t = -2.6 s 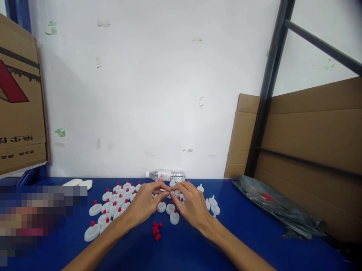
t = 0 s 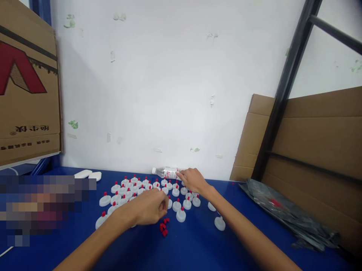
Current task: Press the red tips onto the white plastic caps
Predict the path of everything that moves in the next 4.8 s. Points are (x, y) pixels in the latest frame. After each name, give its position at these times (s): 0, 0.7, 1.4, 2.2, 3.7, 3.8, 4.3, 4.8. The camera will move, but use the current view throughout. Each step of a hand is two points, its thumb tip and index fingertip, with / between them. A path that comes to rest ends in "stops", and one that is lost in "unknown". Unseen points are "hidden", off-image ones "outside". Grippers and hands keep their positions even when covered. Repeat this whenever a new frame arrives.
white plastic cap: hidden (182, 197) (180, 197) (184, 178) hidden hidden hidden hidden
white plastic cap: hidden hidden hidden hidden hidden (185, 179) (178, 192) (178, 188)
small red tip: (166, 212) (178, 193) (178, 196) hidden hidden hidden hidden hidden
small red tip: hidden hidden hidden hidden (171, 201) (172, 196) (175, 188) (176, 186)
left hand: (163, 211)/(165, 216) (176, 194)/(178, 196) (177, 195)/(175, 203) (173, 209)/(171, 213) (171, 202)/(171, 205) (172, 196)/(172, 198) (175, 190)/(178, 190) (175, 188)/(175, 196)
right hand: (178, 173)/(182, 180) (181, 204)/(181, 200) (185, 204)/(181, 211) (182, 173)/(184, 181) (183, 177)/(191, 190) (184, 176)/(189, 185) (180, 198)/(181, 197) (187, 195)/(181, 202)

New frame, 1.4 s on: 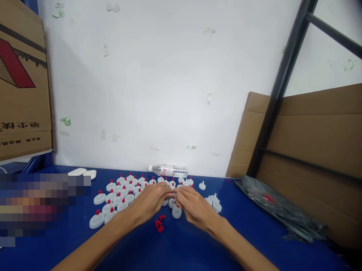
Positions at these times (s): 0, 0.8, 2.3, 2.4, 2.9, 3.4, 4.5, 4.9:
white plastic cap: (176, 194) (180, 176) hidden hidden hidden hidden hidden hidden
white plastic cap: hidden hidden hidden (181, 177) (174, 189) (173, 185) (180, 178) hidden
small red tip: hidden hidden (167, 199) (168, 193) (171, 185) (172, 183) hidden hidden
left hand: (173, 192)/(171, 200) (168, 206)/(167, 210) (167, 199)/(166, 202) (167, 193)/(168, 195) (170, 187)/(174, 187) (171, 186)/(170, 193) (159, 219)/(161, 220) (160, 217)/(160, 220)
right hand: (181, 201)/(177, 207) (178, 170)/(180, 178) (179, 175)/(187, 187) (180, 173)/(185, 182) (176, 195)/(177, 194) (182, 192)/(176, 199) (179, 174)/(185, 185) (187, 174)/(186, 181)

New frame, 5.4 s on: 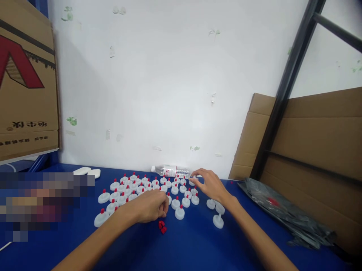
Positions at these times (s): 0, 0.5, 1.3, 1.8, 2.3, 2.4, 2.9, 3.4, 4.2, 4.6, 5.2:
white plastic cap: (193, 181) (180, 194) (177, 191) (177, 193) (176, 191) (178, 187) (191, 181) hidden hidden hidden hidden
white plastic cap: (205, 187) (205, 187) (205, 187) (205, 187) (205, 187) (205, 187) (205, 187) (205, 187) (190, 178) (178, 190) (179, 188)
small red tip: (165, 215) (174, 184) (176, 185) (177, 188) (179, 184) (179, 183) hidden hidden hidden hidden hidden
small red tip: hidden hidden hidden hidden hidden hidden hidden (162, 223) (169, 196) (176, 185) (176, 187)
left hand: (164, 214)/(165, 217) (175, 183)/(178, 184) (178, 186)/(177, 186) (177, 190)/(172, 202) (176, 184)/(172, 198) (175, 184)/(170, 196) (174, 198)/(164, 208) (164, 223)/(166, 221) (171, 197)/(169, 199) (178, 184)/(178, 185) (176, 186)/(174, 196)
right hand: (192, 178)/(191, 179) (177, 200)/(177, 196) (180, 199)/(181, 199) (187, 202)/(182, 207) (181, 197)/(178, 196) (182, 191)/(180, 186) (195, 179)/(190, 186) (202, 177)/(204, 188) (191, 184)/(186, 180) (183, 199)/(174, 197) (189, 199)/(177, 198)

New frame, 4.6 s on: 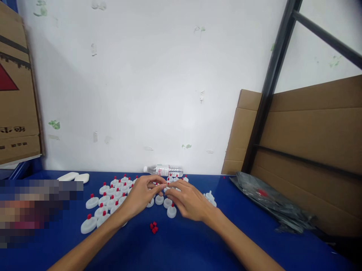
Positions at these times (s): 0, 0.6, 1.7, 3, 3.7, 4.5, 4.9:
white plastic cap: (168, 190) (169, 187) (197, 168) hidden hidden hidden hidden
white plastic cap: (203, 200) (203, 200) (203, 200) (196, 176) (173, 190) (170, 191) (168, 190)
small red tip: (166, 184) (166, 186) (197, 162) hidden hidden hidden hidden
small red tip: hidden hidden hidden (159, 211) (166, 186) (165, 189) (164, 185)
left hand: (167, 183)/(168, 184) (166, 185)/(165, 196) (166, 212)/(159, 217) (163, 212)/(160, 214) (168, 186)/(168, 188) (167, 189)/(164, 200) (166, 187)/(161, 200)
right hand: (173, 198)/(164, 196) (179, 198)/(167, 197) (195, 170)/(192, 169) (194, 178)/(191, 175) (172, 198)/(168, 187) (171, 200)/(168, 198) (169, 199)/(167, 195)

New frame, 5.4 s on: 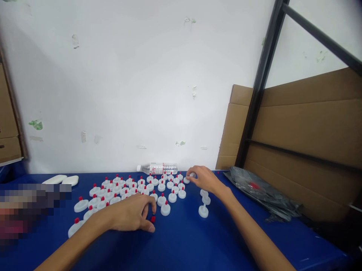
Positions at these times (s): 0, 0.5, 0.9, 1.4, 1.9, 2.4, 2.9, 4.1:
white plastic cap: (204, 193) (204, 193) (202, 192) (179, 174) (166, 186) (163, 187) (179, 180) (189, 193)
white plastic cap: (206, 200) (206, 200) (206, 200) (206, 200) (206, 200) (206, 200) hidden (200, 185)
small red tip: (174, 182) (189, 181) stops
small red tip: (147, 221) (148, 221) (151, 203) (159, 184) (159, 184) (159, 185) (175, 182) (190, 187)
left hand: (154, 231)/(154, 217) (149, 226)/(146, 224) (153, 207)/(150, 210) (159, 186)/(160, 188) (159, 186)/(162, 187) (158, 185)/(155, 197) (159, 199)/(157, 202) (154, 207)/(154, 211)
right hand: (188, 176)/(188, 177) (193, 176)/(195, 178) (203, 197)/(202, 191) (180, 179)/(178, 172) (165, 194)/(161, 182) (164, 193)/(158, 181) (177, 183)/(175, 180) (200, 185)/(200, 185)

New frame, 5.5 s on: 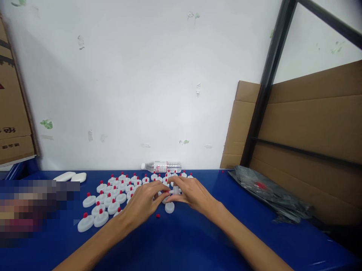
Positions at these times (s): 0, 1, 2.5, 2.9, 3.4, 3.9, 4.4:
white plastic cap: (171, 192) (166, 187) hidden hidden hidden hidden hidden
white plastic cap: hidden hidden (195, 202) (174, 188) (170, 186) (167, 191) (166, 192)
small red tip: (158, 216) (158, 216) (167, 197) (169, 186) (166, 184) (165, 189) hidden
left hand: (168, 192)/(170, 194) (163, 187)/(160, 201) (166, 197)/(167, 198) (167, 189)/(171, 187) (164, 186)/(167, 184) (165, 187)/(161, 201) (165, 184)/(156, 197)
right hand: (167, 201)/(168, 185) (167, 196)/(162, 189) (196, 203)/(197, 201) (173, 191)/(173, 185) (169, 193)/(165, 181) (168, 198)/(163, 185) (164, 200)/(161, 191)

